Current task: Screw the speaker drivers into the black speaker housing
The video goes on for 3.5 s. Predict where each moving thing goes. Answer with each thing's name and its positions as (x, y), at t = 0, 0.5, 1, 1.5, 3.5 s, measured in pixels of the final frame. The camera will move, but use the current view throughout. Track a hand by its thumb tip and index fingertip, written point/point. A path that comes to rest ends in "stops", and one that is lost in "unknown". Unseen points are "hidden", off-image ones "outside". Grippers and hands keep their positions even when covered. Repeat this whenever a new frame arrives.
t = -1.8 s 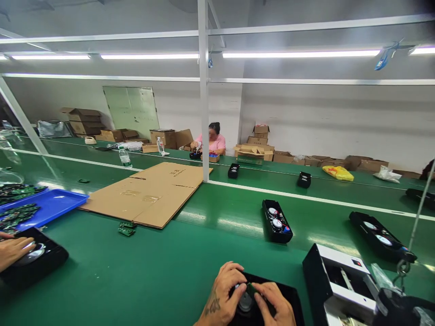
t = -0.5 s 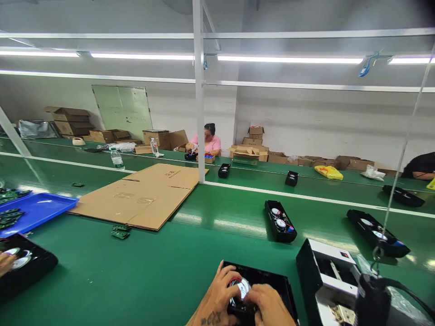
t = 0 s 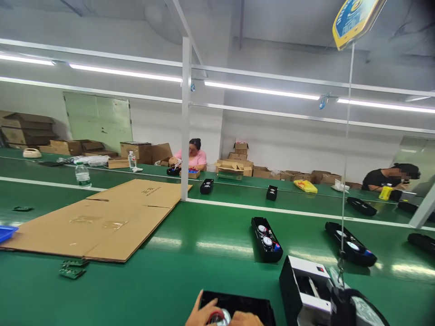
black speaker housing with two drivers: (237, 312) (246, 301) (245, 305) (243, 305) outside
black electric screwdriver: (343, 310) (343, 310) (343, 310) (343, 310) outside
left hand: outside (232, 325)/(230, 303) outside/(226, 304) outside/(224, 308) outside

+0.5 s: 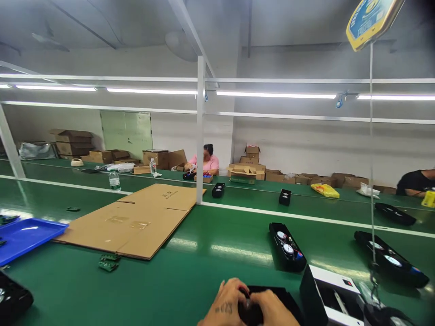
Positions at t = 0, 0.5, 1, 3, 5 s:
black speaker housing with two drivers: (265, 308) (264, 312) (263, 312) outside outside
black electric screwdriver: (382, 319) (382, 319) (382, 319) outside (322, 304)
left hand: outside/(249, 308) outside/(245, 308) outside/(243, 313) outside outside
right hand: outside/(247, 319) outside/(254, 318) outside/(253, 312) outside (307, 323)/outside

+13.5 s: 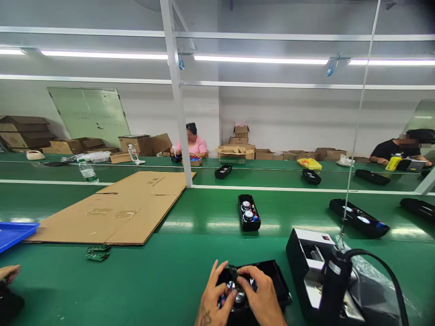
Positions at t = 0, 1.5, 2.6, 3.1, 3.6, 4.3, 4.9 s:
black speaker housing with two drivers: (253, 290) (254, 292) (253, 275) (252, 278) (252, 277) (252, 296) (251, 295)
black electric screwdriver: (334, 285) (334, 285) (334, 285) (334, 285) (334, 285) (331, 288) (404, 303)
left hand: (230, 287)/(228, 303) (236, 324)/(246, 311) (240, 299)/(239, 275) (241, 300)/(231, 287) (242, 300)/(233, 287) (235, 319)/(238, 315) (238, 322)/(238, 315)
right hand: (240, 278)/(237, 275) (264, 316)/(240, 314) (242, 299)/(237, 279) (244, 295)/(236, 280) (242, 296)/(234, 281) (321, 284)/(329, 279) (357, 274)/(372, 274)

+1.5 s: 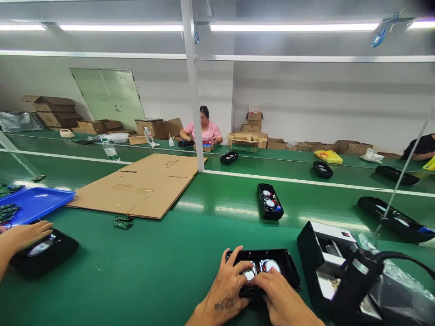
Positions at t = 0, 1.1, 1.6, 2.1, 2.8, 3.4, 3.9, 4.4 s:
black speaker housing with two drivers: (262, 273) (262, 259) (261, 261) (261, 260) (259, 276) stops
black electric screwdriver: (355, 284) (355, 284) (355, 284) (355, 284) (347, 282) outside (386, 299) (396, 295)
left hand: (244, 298)/(254, 289) (249, 278)/(248, 256) (250, 278)/(241, 266) (251, 278)/(242, 267) (243, 293)/(245, 290) (245, 295)/(245, 289) (249, 298)/(249, 294) (250, 293)/(250, 291)
right hand: (271, 296)/(248, 290) (251, 278)/(246, 260) (253, 275)/(245, 260) (250, 275)/(243, 261) (336, 277)/(343, 273) (385, 275)/(400, 277) (347, 283)/(351, 271) unknown

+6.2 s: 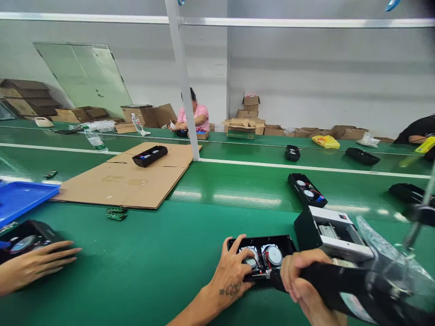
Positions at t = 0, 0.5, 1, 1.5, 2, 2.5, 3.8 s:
black electric screwdriver: (333, 288) (291, 261) (279, 265) (375, 287) (416, 269) (427, 305) (356, 280)
left hand: (253, 283)/(251, 276) (255, 283)/(258, 275) (252, 275)/(259, 270) (249, 275)/(248, 272) (245, 272)/(246, 271) (261, 283)/(260, 266) (263, 283)/(261, 276)
right hand: (303, 277)/(298, 270) (265, 256)/(268, 255) (251, 258)/(257, 265) (328, 259)/(329, 259) (374, 242)/(385, 254) (380, 277)/(381, 276) (321, 260)/(320, 261)

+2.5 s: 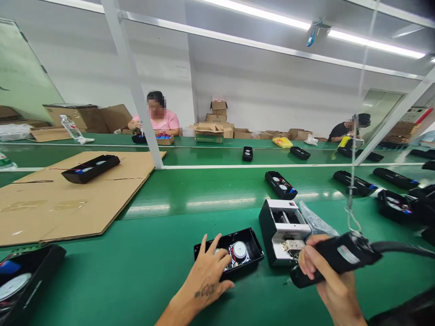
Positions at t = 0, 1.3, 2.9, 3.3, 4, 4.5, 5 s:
black electric screwdriver: (333, 259) (293, 255) hidden (308, 260) (292, 254) (309, 267) (303, 254)
left hand: (229, 285)/(228, 268) (233, 283)/(229, 278) (244, 294)/(243, 280) (234, 275)/(229, 275) (235, 274)/(230, 277) (237, 273)/(235, 264) (237, 274)/(242, 266)
right hand: (308, 247)/(310, 246) (270, 246)/(270, 247) unknown

